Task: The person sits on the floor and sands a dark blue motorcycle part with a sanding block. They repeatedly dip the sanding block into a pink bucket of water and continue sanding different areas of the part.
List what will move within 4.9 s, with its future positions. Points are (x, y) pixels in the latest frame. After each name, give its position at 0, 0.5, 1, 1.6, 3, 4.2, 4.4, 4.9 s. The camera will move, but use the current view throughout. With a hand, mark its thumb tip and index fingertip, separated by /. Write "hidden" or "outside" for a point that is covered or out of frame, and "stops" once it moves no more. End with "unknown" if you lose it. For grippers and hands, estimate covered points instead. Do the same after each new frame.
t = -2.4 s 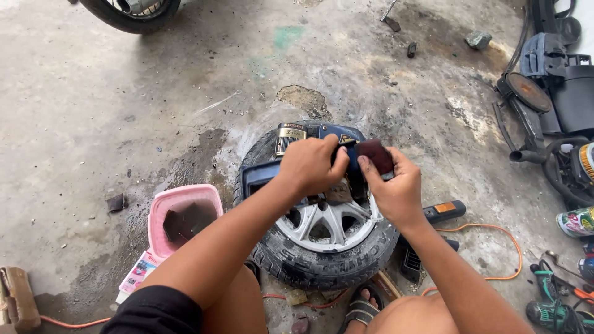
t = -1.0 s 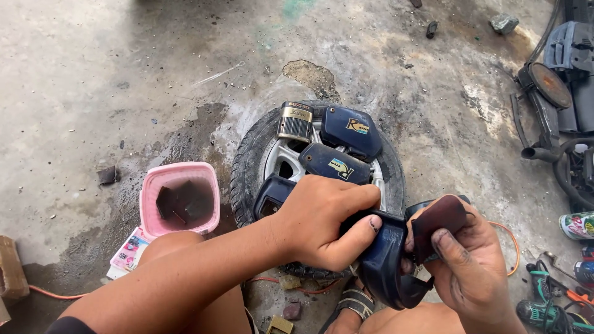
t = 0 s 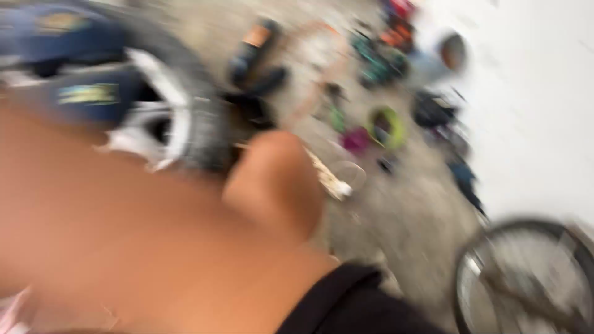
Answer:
dark blue motorcycle light housing: (82, 212) (67, 211) (121, 195) (185, 176) (86, 239) (164, 211) (169, 209) (152, 214)
maroon sanding block: hidden hidden hidden (226, 120) (272, 228) (228, 186) (221, 171) (203, 171)
left hand: (113, 126)/(101, 145) (64, 112)/(63, 143) (12, 102)/(10, 133) (154, 118)/(169, 136) (10, 189)/(31, 219) (210, 207)/(183, 169) (212, 203)/(189, 170) (199, 206)/(173, 175)
right hand: (194, 57)/(188, 28) (254, 55)/(249, 36) (266, 87)/(260, 77) (229, 136)/(222, 113) (251, 242)/(252, 230) (218, 184)/(222, 191) (209, 172)/(218, 176) (193, 173)/(204, 176)

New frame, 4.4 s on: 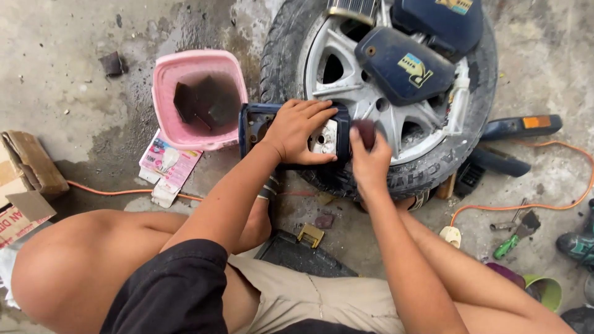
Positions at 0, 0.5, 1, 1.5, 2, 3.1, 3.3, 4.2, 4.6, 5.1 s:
dark blue motorcycle light housing: (293, 135) (278, 132) (276, 132) (277, 138) (276, 134) stops
maroon sanding block: (364, 134) (347, 120) (350, 143) (345, 118) (348, 129) (345, 116) (347, 155) (343, 130) (343, 137) (344, 139)
left hand: (334, 160)/(335, 109) (323, 156)/(319, 106) (323, 156)/(318, 105) (322, 160)/(318, 112) (321, 159)/(318, 109) (322, 158)/(318, 110) (322, 158)/(318, 109) (321, 160)/(316, 110) (320, 161)/(317, 109) (320, 166)/(316, 110)
right hand: (352, 126)/(355, 134) (337, 116)/(343, 125) (336, 139)/(340, 148) (335, 111)/(340, 123) (335, 121)/(341, 129) (336, 110)/(341, 120) (335, 147)/(339, 156) (333, 124)/(340, 136) (341, 132)/(345, 137) (336, 138)/(342, 136)

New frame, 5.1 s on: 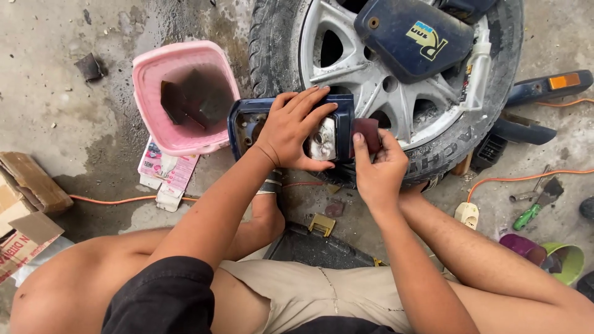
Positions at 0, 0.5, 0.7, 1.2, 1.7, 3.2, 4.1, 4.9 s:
maroon sanding block: (367, 135) (367, 139) (364, 101) (367, 129) (360, 155) (368, 108) (367, 136) (366, 135)
right hand: (358, 133)/(364, 130) (355, 133)/(362, 138) (352, 98)/(360, 102) (354, 125)/(362, 131) (352, 147)/(358, 155) (360, 104)/(364, 106) (356, 124)/(359, 134) (357, 130)/(361, 141)

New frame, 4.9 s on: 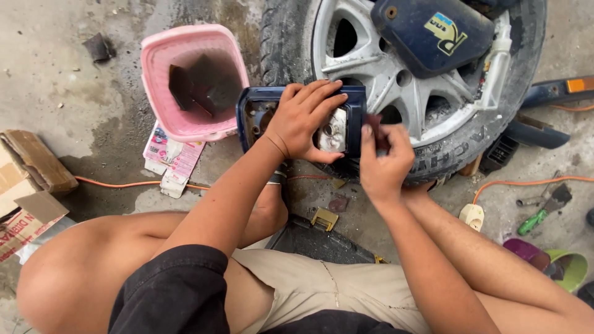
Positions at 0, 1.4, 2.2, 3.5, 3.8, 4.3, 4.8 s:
dark blue motorcycle light housing: (302, 122) (310, 126) (314, 129) (314, 130) (315, 128) (321, 130) (311, 132)
maroon sanding block: (374, 130) (387, 129) (376, 131) (383, 126) (382, 153) (382, 154) (375, 152)
left hand: (348, 157)/(347, 95) (341, 163)/(354, 95) (342, 164)/(358, 100) (344, 165)/(356, 99) (343, 163)/(355, 97) (350, 168)/(360, 96) (170, 69)/(117, 63)
right hand: (366, 125)/(369, 136) (376, 131)/(382, 114) (363, 142)/(365, 126) (367, 134)/(370, 119) (365, 158)/(375, 146) (361, 154)/(381, 148) (352, 154)/(373, 148)

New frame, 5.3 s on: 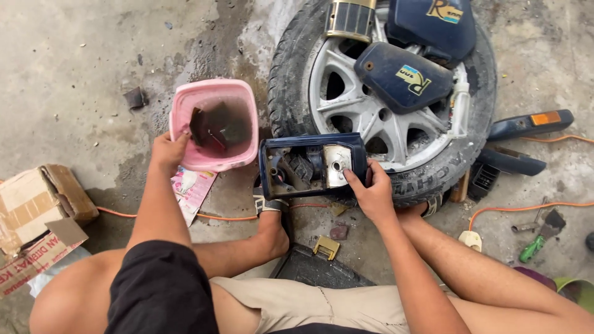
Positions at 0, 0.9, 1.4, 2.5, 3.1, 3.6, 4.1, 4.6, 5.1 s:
dark blue motorcycle light housing: (313, 165) (381, 176) (379, 180) (379, 187) (376, 194) (361, 198) (326, 166) (320, 167) (317, 168)
maroon sanding block: (369, 174) hidden hidden hidden hidden hidden hidden (378, 180) (379, 167)
pink plastic bucket: (214, 124) (317, 120) (322, 118) (322, 118) (320, 117) (305, 83) (326, 96) stops
left hand: (188, 132)/(188, 137) (274, 96)/(278, 90) (324, 79)/(316, 86) (452, 151)/(449, 141) (265, 105)/(262, 99) (251, 55)/(247, 45) (395, 167)/(388, 146) (331, 195)/(347, 139) (345, 196)/(351, 139)
right hand: (344, 167)/(353, 170) (420, 169)/(422, 180) (416, 175)/(416, 178) (426, 163)/(420, 175) (420, 171)/(415, 173) (406, 176)/(399, 175) (373, 153)/(364, 160) (391, 159)/(379, 160) (372, 159)/(385, 153)

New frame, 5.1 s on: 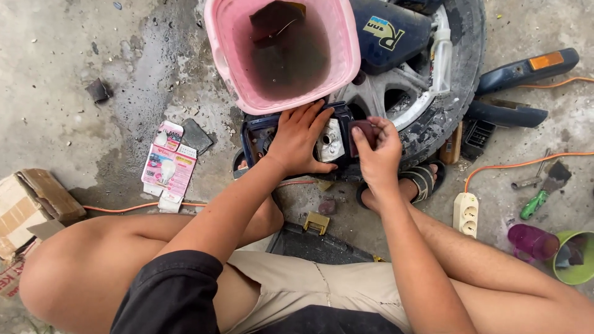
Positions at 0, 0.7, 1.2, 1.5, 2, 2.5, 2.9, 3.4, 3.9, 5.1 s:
dark blue motorcycle light housing: (299, 142) (306, 142) (311, 145) (312, 145) (310, 146) (312, 146) (310, 144) (312, 144) (315, 145) (315, 148)
maroon sanding block: (362, 135) (367, 148) (359, 152) (361, 153) (362, 129) (364, 132) (366, 138) (368, 135) (370, 147) (366, 139)
left hand: (331, 169)/(331, 108) (337, 169)/(337, 110) (342, 173)/(340, 113) (343, 172)/(342, 112) (344, 172)/(342, 113) (345, 175)/(344, 114) (345, 172)/(342, 112) (345, 174)/(344, 112) (348, 172)/(346, 111) (350, 171)/(344, 116)
right hand: (354, 127)/(369, 119) (354, 139)/(362, 140) (352, 143)/(357, 146) (355, 141)/(358, 142) (355, 121)/(355, 119) (356, 127)/(360, 126) (355, 134)/(361, 132) (355, 131)/(361, 132) (362, 147)/(369, 146) (359, 137)/(360, 130)

